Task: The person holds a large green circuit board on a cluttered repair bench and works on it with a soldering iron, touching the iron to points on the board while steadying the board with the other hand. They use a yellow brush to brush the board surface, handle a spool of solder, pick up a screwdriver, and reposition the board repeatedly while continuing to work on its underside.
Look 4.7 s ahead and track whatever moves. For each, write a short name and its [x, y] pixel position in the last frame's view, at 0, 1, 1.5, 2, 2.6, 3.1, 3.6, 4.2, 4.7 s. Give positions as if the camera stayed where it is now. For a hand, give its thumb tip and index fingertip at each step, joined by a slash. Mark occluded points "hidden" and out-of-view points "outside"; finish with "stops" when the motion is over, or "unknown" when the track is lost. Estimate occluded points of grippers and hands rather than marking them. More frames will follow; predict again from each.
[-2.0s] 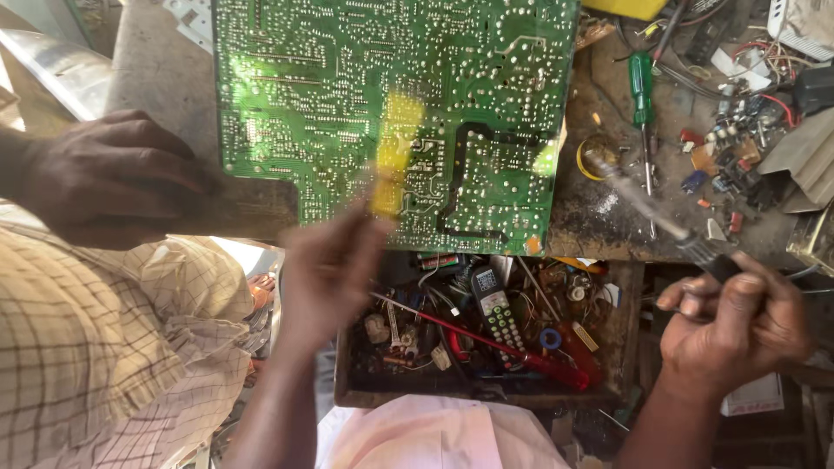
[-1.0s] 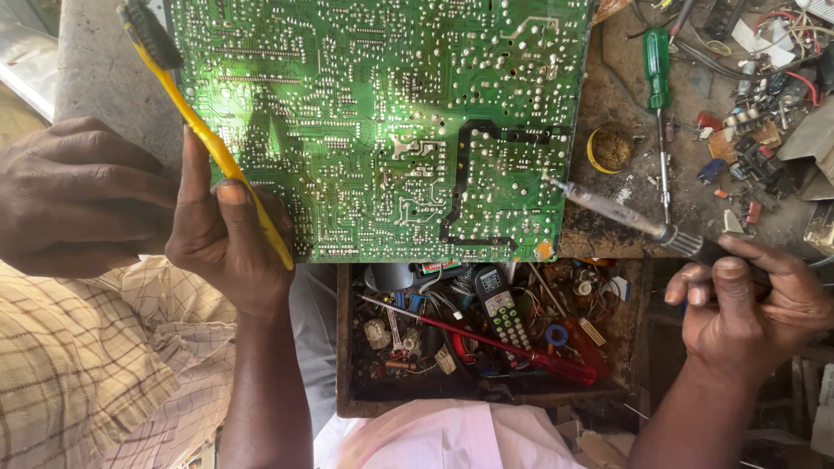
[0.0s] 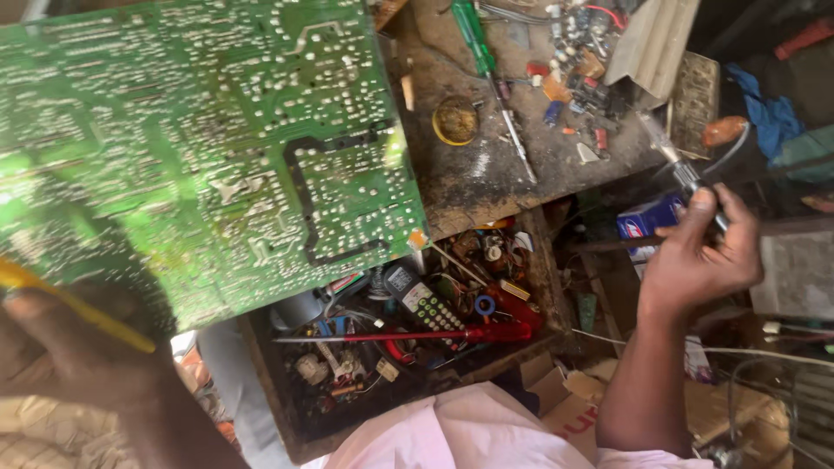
large green circuit board: [195, 141] [181, 177] stops
yellow brush: [59, 297] [394, 295] [466, 267] [478, 268] stops
soldering iron: [688, 179] [607, 158] stops
green-handled screwdriver: [489, 76] [489, 76] [489, 76] [489, 76] [489, 76] [495, 87] [652, 88] [585, 112] [579, 100]
left hand: [25, 301]/[55, 281] [359, 392]/[350, 337] [324, 347]/[302, 302] [342, 344]/[299, 317] [368, 357]/[354, 342] [369, 353]/[359, 343] [345, 361]/[338, 347] [336, 353]/[328, 342] [342, 352]/[331, 340]
right hand: [704, 199]/[708, 191] [465, 342]/[518, 328] [515, 283]/[510, 261] [444, 351]/[443, 324] [521, 177]/[530, 157] [536, 155]/[539, 154] [520, 120]/[527, 110] [486, 130]/[499, 117] [492, 125]/[510, 114]

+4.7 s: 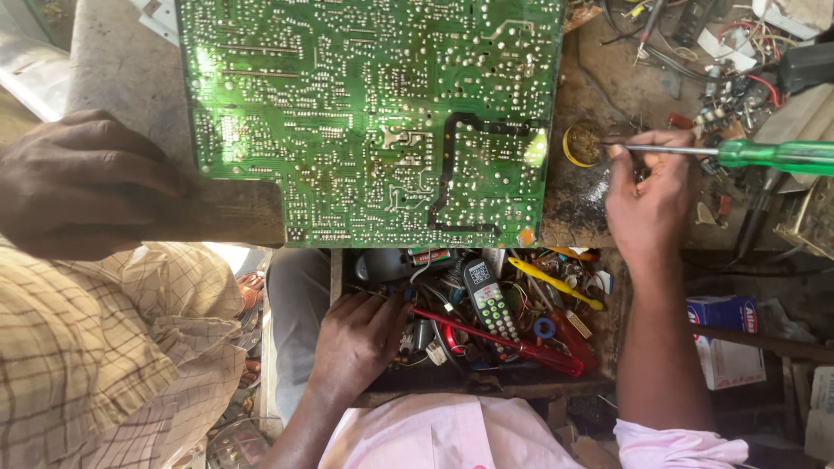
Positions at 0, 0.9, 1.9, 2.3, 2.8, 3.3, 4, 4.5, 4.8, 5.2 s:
green-handled screwdriver: [730, 152] [693, 170] [685, 189] [690, 217] [680, 216] [654, 256] [663, 245] [677, 254] [671, 248] [657, 231]
left hand: [403, 310]/[398, 296] [405, 311]/[397, 294] [405, 312]/[397, 296] [407, 312]/[397, 295] [407, 312]/[398, 296] [406, 312]/[396, 298] [406, 310]/[397, 296] [406, 312]/[397, 296] [405, 310]/[398, 293] [426, 304]/[421, 283]
right hand: [619, 152]/[643, 146] [568, 169]/[586, 167] [549, 179]/[572, 170] [559, 186]/[580, 184] [548, 187]/[569, 179] [540, 198]/[553, 197] [544, 193]/[558, 191] [565, 187]/[578, 181] [557, 198]/[568, 189] [634, 281]/[624, 277]

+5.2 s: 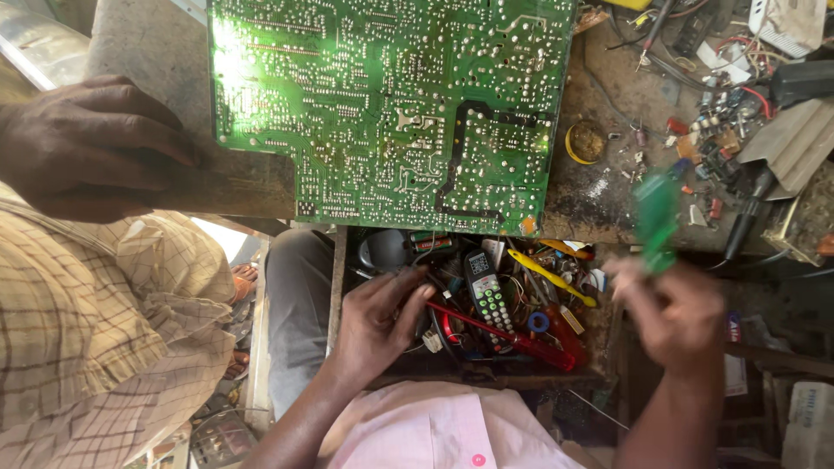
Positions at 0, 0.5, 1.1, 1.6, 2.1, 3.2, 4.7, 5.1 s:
large green circuit board: [391, 85] [393, 79] [426, 97] [408, 88] [405, 75] [409, 59] [394, 64] [390, 64]
soldering iron: [753, 206] [753, 206] [753, 206] [753, 206] [753, 206] [756, 188] [667, 151] [671, 152]
green-handled screwdriver: [655, 228] [473, 321] stops
left hand: [428, 289]/[423, 268] [452, 234]/[464, 230] [401, 229]/[424, 224] [410, 229]/[423, 196] [426, 205]/[436, 174] [435, 194]/[452, 190] [442, 205]/[463, 218] [439, 205]/[463, 218]
right hand: [631, 276]/[621, 272] [559, 233]/[567, 209] [499, 257]/[497, 254] [491, 250]/[487, 247] [494, 239]/[490, 238] [733, 217]/[759, 211] [725, 138]/[724, 140] [732, 135]/[733, 138]

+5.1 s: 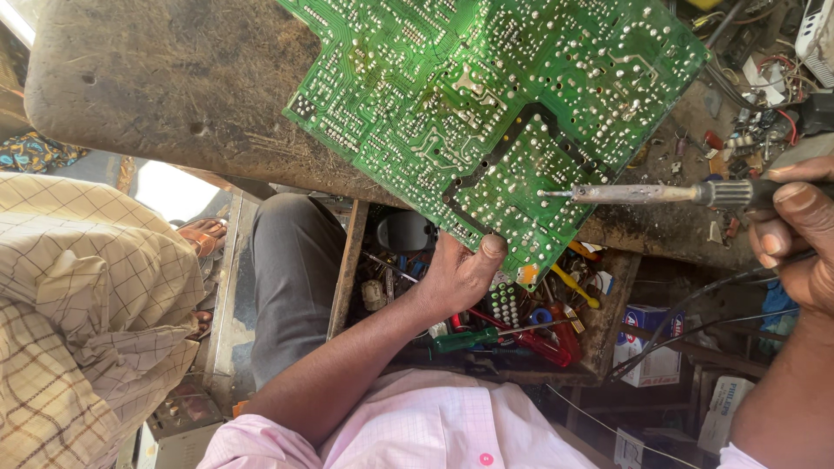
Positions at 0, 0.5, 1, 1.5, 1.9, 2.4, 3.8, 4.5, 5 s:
soldering iron: [719, 194] [721, 193] [720, 194] [719, 178] [715, 182] [708, 191] [684, 229] [703, 200] [712, 205]
left hand: [500, 234]/[507, 240] [503, 235]/[508, 239] [499, 239]/[506, 240] [500, 237]/[514, 239] [498, 237]/[517, 228] [501, 234]/[515, 234] [501, 237]/[512, 220] [503, 213]/[493, 176] [507, 225]/[514, 197]
right hand: [793, 192]/[789, 193] [794, 194]/[786, 197] [784, 184]/[780, 184] [708, 174]/[681, 161] [711, 165]/[697, 173] [752, 191]/[742, 163] [721, 237]/[722, 230] [738, 210]/[739, 197] [758, 212]/[753, 196]

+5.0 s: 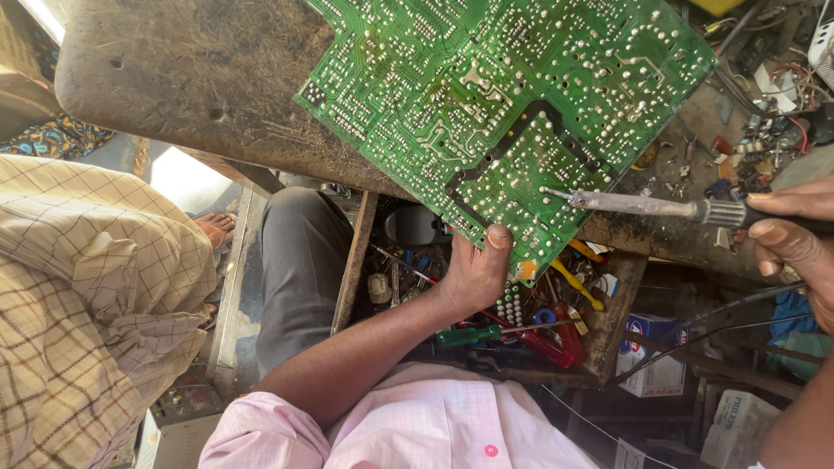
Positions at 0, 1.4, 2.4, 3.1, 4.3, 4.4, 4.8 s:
large green circuit board: [491, 68] [492, 69] [491, 69] [510, 52] [488, 68] stops
soldering iron: [717, 212] [719, 225] [671, 277] hidden [690, 259] stops
left hand: [506, 221]/[516, 196] [506, 224]/[511, 238] [503, 232]/[517, 218] [516, 206]/[528, 179] [510, 239]/[518, 228] stops
right hand: [762, 221]/[758, 205] [736, 240]/[731, 214] [709, 345]/[687, 303] unknown

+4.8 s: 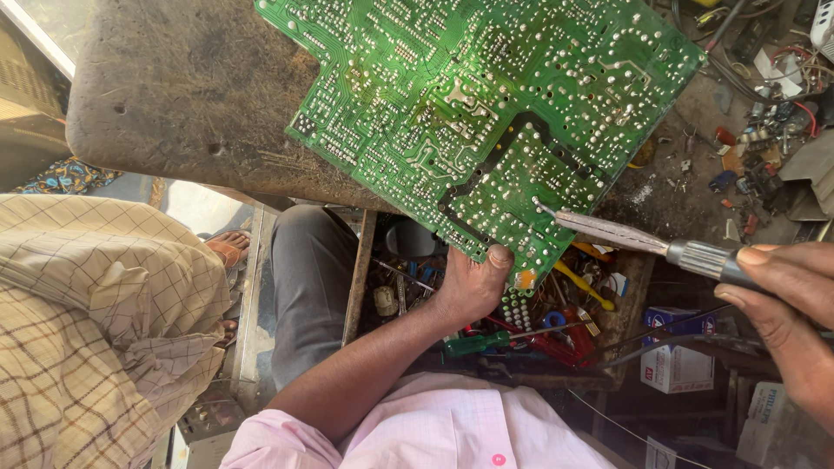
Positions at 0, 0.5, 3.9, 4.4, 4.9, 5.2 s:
large green circuit board: [472, 82] [472, 83] [510, 113] stops
soldering iron: [695, 257] [699, 254] hidden [778, 360] [741, 358] [738, 360]
blue solder spool: [555, 320] [555, 320] hidden [620, 296] stops
left hand: [504, 246]/[513, 237] [503, 248]/[507, 251] [597, 349]/[619, 325] [637, 323]/[645, 286] [643, 324]/[634, 277] [642, 320]/[634, 272]
right hand: [736, 301]/[747, 269] [744, 299]/[748, 266] [805, 403]/[796, 404] [824, 399]/[810, 392] [791, 391]/[775, 376] [787, 389]/[769, 374]

